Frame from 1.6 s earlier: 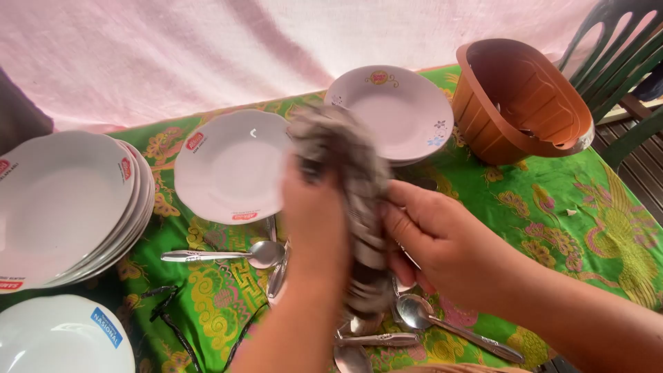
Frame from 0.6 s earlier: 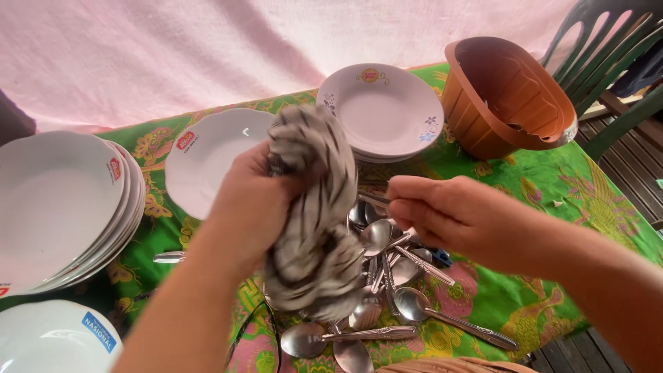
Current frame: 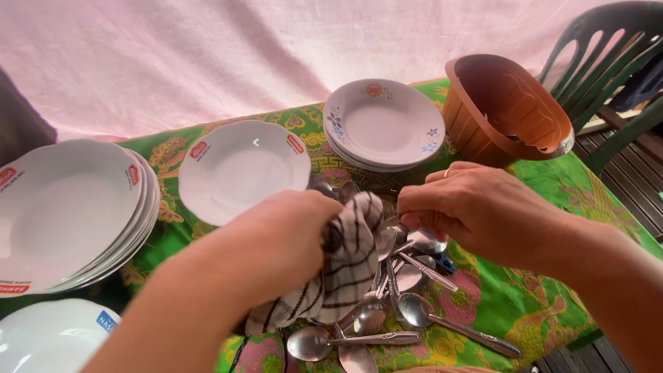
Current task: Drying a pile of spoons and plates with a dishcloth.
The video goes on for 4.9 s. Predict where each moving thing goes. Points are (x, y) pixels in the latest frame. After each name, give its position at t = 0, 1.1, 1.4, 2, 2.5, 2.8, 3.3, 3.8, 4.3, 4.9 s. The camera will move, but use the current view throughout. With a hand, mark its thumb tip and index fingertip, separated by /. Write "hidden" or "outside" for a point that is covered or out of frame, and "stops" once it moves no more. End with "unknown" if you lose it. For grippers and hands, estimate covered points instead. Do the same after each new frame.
checked dishcloth: (342, 264) (326, 194) (350, 193) (301, 148) (326, 137) (318, 136) (330, 143) (361, 203) (347, 242) (308, 189)
metal spoon: (392, 220) (369, 221) (390, 247) (362, 196) (394, 184) (388, 190) hidden hidden hidden (372, 181)
left hand: (312, 249)/(348, 229) (313, 173)/(310, 149) (329, 172)/(299, 148) (265, 94)/(297, 81) (303, 91)/(334, 80) (299, 91)/(330, 88) (328, 131)/(331, 101) (341, 164)/(339, 158) (312, 221)/(328, 215) (310, 179)/(324, 159)
right hand: (418, 222)/(416, 217) (384, 230)/(388, 252) (378, 232)/(381, 253) (406, 211)/(430, 234) (420, 194)/(437, 207) (409, 189)/(428, 209) (389, 188)/(390, 210) (375, 208)/(365, 209) (403, 223)/(403, 218) (405, 195)/(406, 215)

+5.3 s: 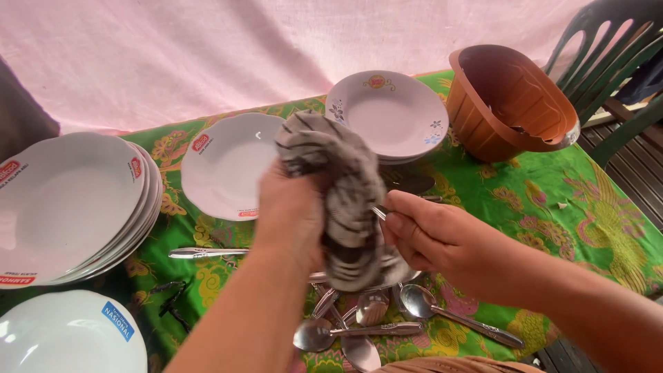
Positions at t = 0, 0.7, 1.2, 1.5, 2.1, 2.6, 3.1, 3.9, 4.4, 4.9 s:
checked dishcloth: (342, 192) (333, 173) (336, 216) (339, 210) (306, 137) (304, 163) (333, 164) (336, 210) (312, 135) (377, 162)
metal spoon: (378, 213) (379, 197) (394, 193) (400, 191) (361, 179) (349, 194) (368, 195) (396, 174) (382, 149) (372, 105)
left hand: (337, 164)/(327, 147) (314, 143)/(322, 131) (315, 204)/(331, 198) (331, 210)/(343, 192) (303, 113)/(301, 105) (294, 143)/(301, 135) (310, 145)/(320, 136) (319, 189)/(351, 166) (305, 120)/(322, 99) (370, 149)/(383, 140)
right hand: (385, 221)/(386, 237) (397, 204)/(397, 219) (430, 198)/(434, 195) (449, 189)/(436, 193) (380, 195)/(372, 217) (367, 203)/(363, 231) (371, 204)/(370, 227) (440, 174)/(433, 173) (421, 158)/(416, 185) (424, 156)/(420, 177)

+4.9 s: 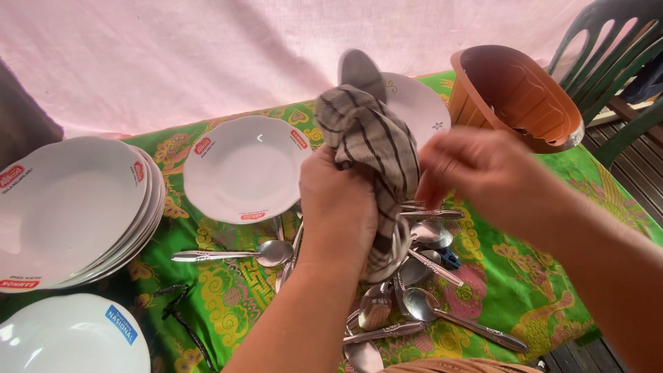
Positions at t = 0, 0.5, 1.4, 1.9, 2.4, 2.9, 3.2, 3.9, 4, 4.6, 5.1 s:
checked dishcloth: (378, 166) (420, 252) (532, 192) (393, 210) (297, 267) (343, 219) (299, 171) (335, 172) (348, 190) (295, 167) (317, 164)
metal spoon: (373, 109) (437, 132) hidden hidden hidden hidden hidden hidden hidden hidden hidden
metal spoon: hidden hidden (352, 217) (352, 221) (352, 225) (375, 199) (405, 169) (380, 206) (376, 207) (347, 217) hidden
left hand: (371, 153)/(384, 144) (432, 213)/(444, 221) (548, 135)/(547, 149) (351, 156)/(333, 121) (288, 253)/(275, 224) (318, 237)/(317, 198) (285, 155)/(273, 145) (321, 160)/(305, 145) (335, 171)/(317, 155) (295, 159)/(285, 144) (318, 155)/(307, 138)
right hand: (426, 159)/(421, 180) (450, 90)/(418, 94) (546, 107)/(513, 111) (414, 190)/(378, 197) (370, 202)/(365, 195) (366, 182)/(363, 174) (383, 125)/(378, 122) (366, 215)/(344, 208) (374, 215)/(362, 221) (356, 226)/(361, 239) (363, 217)/(353, 224)

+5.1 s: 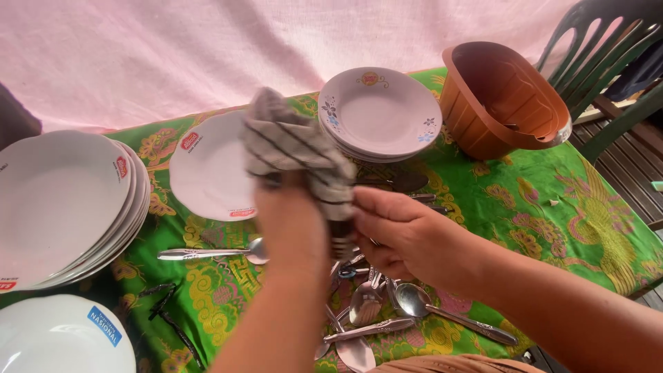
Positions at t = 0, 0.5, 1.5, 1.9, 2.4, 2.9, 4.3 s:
checked dishcloth: (306, 161) (345, 147) (345, 222) (365, 247) (353, 259) (308, 218) (288, 165)
metal spoon: hidden hidden hidden hidden hidden (361, 214) (348, 204)
left hand: (306, 151)/(295, 134) (331, 150)/(310, 119) (320, 206)/(332, 200) (333, 233)/(335, 230) (321, 256)/(329, 241) (279, 225)/(296, 192) (286, 152)/(289, 137)
right hand: (352, 215)/(342, 223) (367, 207)/(368, 214) (383, 227)/(376, 223) (397, 233)/(387, 231) (387, 243)/(371, 237) (391, 215)/(395, 224) (363, 217)/(364, 237)

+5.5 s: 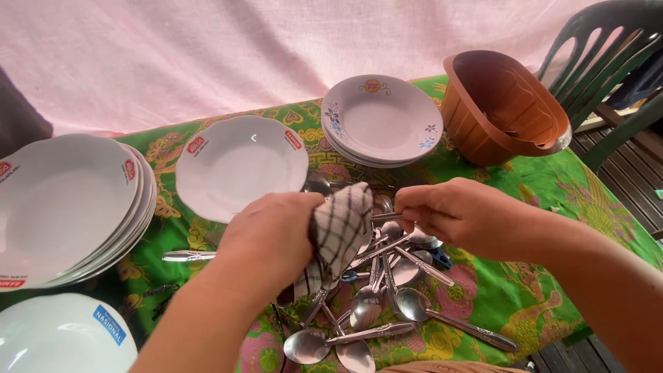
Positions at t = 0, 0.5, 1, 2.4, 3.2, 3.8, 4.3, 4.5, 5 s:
checked dishcloth: (334, 233) (347, 250) (350, 245) (304, 161) (307, 191) (347, 254) (367, 269) (315, 209) (318, 192)
metal spoon: (384, 218) hidden hidden (354, 201) (363, 199) (383, 230) (372, 220) (368, 217) (368, 214)
left hand: (310, 231)/(323, 212) (325, 233)/(339, 226) (334, 225)/(344, 220) (295, 162)/(300, 140) (296, 182)/(306, 160) (325, 248)/(333, 235) (336, 246)/(350, 239) (312, 211)/(326, 190) (313, 188)/(319, 169)
right hand: (402, 220)/(409, 225) (386, 230)/(380, 227) (388, 232)/(376, 226) (376, 219)/(375, 231) (386, 216)/(392, 226) (417, 237)/(406, 232) (392, 247)/(385, 243) (389, 215)/(397, 231) (386, 213)/(391, 230)

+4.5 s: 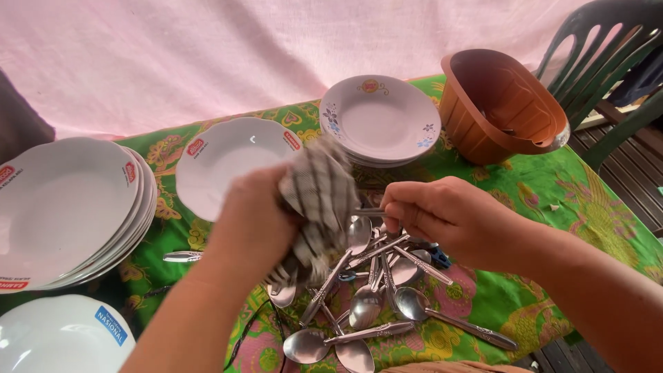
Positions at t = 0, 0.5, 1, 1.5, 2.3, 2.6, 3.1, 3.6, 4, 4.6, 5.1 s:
checked dishcloth: (316, 205) (319, 188) (298, 140) (323, 127) (301, 182) (345, 152) (367, 194) (334, 170) (336, 170) (320, 166) (306, 206)
metal spoon: (368, 212) (368, 210) (359, 198) hidden hidden hidden hidden hidden hidden hidden (360, 204)
left hand: (313, 207)/(327, 186) (314, 185)/(320, 166) (297, 128)/(297, 105) (314, 89)/(340, 70) (262, 138)/(278, 129) (346, 161)/(325, 133) (340, 204)/(323, 161) (320, 158)/(283, 145) (295, 147)/(291, 133) (301, 149)/(305, 120) (292, 188)/(306, 160)
right hand: (389, 210)/(397, 226) (386, 209)/(391, 226) (371, 207)/(384, 228) (403, 215)/(426, 225) (364, 216)/(358, 230) (383, 208)/(388, 213) (380, 238)/(388, 238) (357, 242)/(343, 231) (365, 224)/(344, 210) (373, 203)/(355, 209) (376, 214)/(373, 226)

